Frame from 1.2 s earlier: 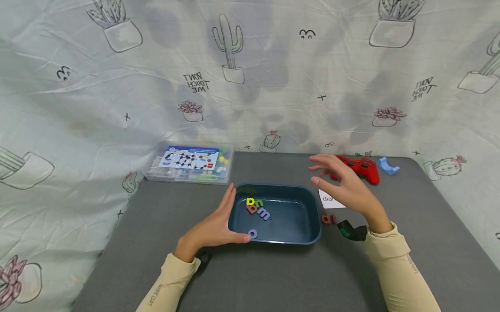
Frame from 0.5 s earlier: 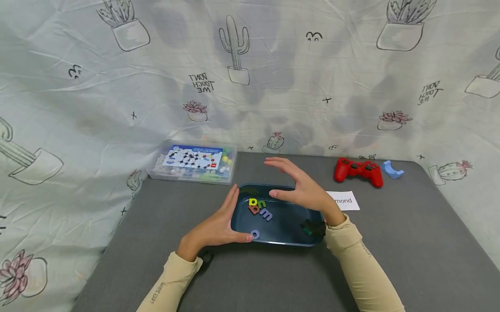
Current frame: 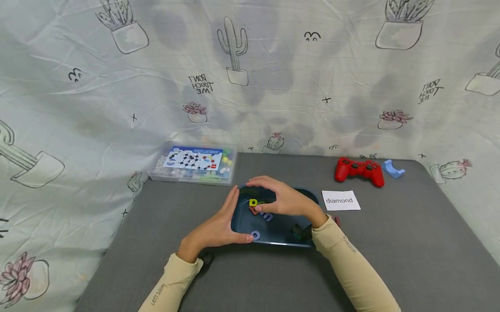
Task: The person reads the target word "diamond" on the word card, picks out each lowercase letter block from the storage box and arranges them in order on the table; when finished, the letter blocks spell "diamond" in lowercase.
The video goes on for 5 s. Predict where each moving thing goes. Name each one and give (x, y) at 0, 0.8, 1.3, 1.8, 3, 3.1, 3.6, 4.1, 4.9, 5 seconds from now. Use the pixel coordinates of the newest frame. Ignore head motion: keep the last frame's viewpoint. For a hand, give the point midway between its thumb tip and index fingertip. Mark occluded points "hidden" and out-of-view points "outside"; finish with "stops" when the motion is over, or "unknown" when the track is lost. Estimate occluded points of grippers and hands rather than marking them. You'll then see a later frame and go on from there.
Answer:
yellow letter a block: (253, 203) (253, 203) (248, 215) (246, 215) (247, 214) (247, 214) (246, 215) (247, 213) stops
right hand: (248, 197) (246, 209) (242, 211) (237, 211) (239, 216) (241, 218) (240, 220) (242, 218) (244, 211) (244, 211)

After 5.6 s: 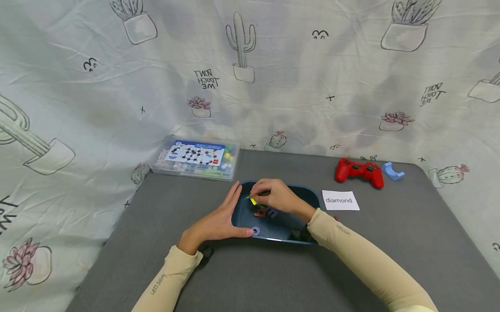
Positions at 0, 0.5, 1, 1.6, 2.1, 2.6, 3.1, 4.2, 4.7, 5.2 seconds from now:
yellow letter a block: (253, 200) (266, 192) (273, 190) (287, 188) (296, 191) (305, 187) (314, 184) (335, 198) (346, 209) (347, 220)
right hand: (250, 200) (262, 194) (267, 194) (281, 193) (291, 194) (301, 190) (313, 186) (333, 200) (346, 214) (346, 224)

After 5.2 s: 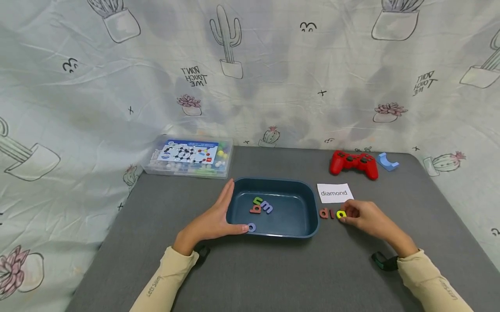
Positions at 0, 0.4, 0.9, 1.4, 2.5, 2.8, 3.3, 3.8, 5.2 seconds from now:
right hand: (340, 218) (341, 219) (341, 218) (341, 218) (321, 170) (298, 167) (266, 172) (251, 186) (249, 202)

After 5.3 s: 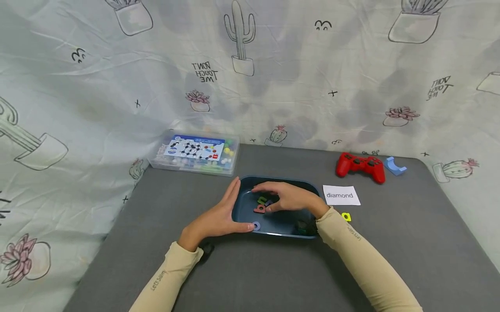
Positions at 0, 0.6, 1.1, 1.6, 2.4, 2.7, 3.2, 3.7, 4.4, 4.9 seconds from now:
purple letter m block: (269, 204) (269, 204) (269, 204) (269, 204) (270, 207) (270, 207) (270, 206) (270, 199) (286, 193) (305, 194)
right hand: (257, 201) (261, 202) (262, 203) (265, 211) (267, 211) (266, 209) (267, 205) (269, 197) (284, 192) (304, 194)

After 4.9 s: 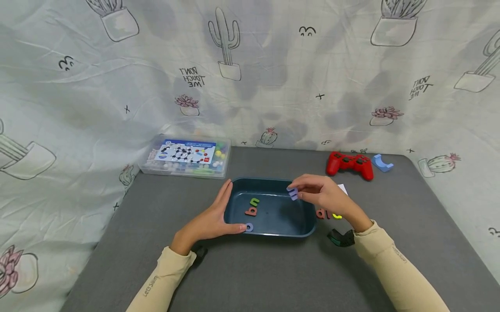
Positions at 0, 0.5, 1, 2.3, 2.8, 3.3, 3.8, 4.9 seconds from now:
purple letter m block: (293, 192) (310, 188) (323, 185) (339, 189) (338, 195) (347, 204) (348, 210) (346, 217)
right hand: (292, 193) (311, 184) (325, 183) (338, 188) (340, 195) (349, 201) (351, 207) (349, 213)

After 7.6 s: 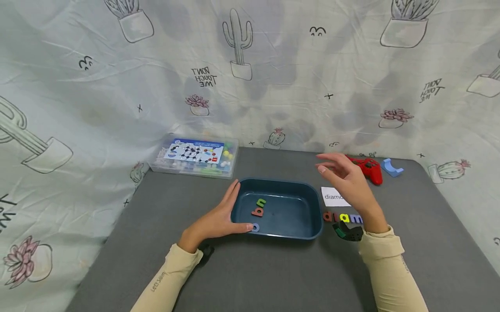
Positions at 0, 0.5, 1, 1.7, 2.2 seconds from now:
right hand: (318, 163) (278, 175) (253, 194) (247, 216) (246, 221)

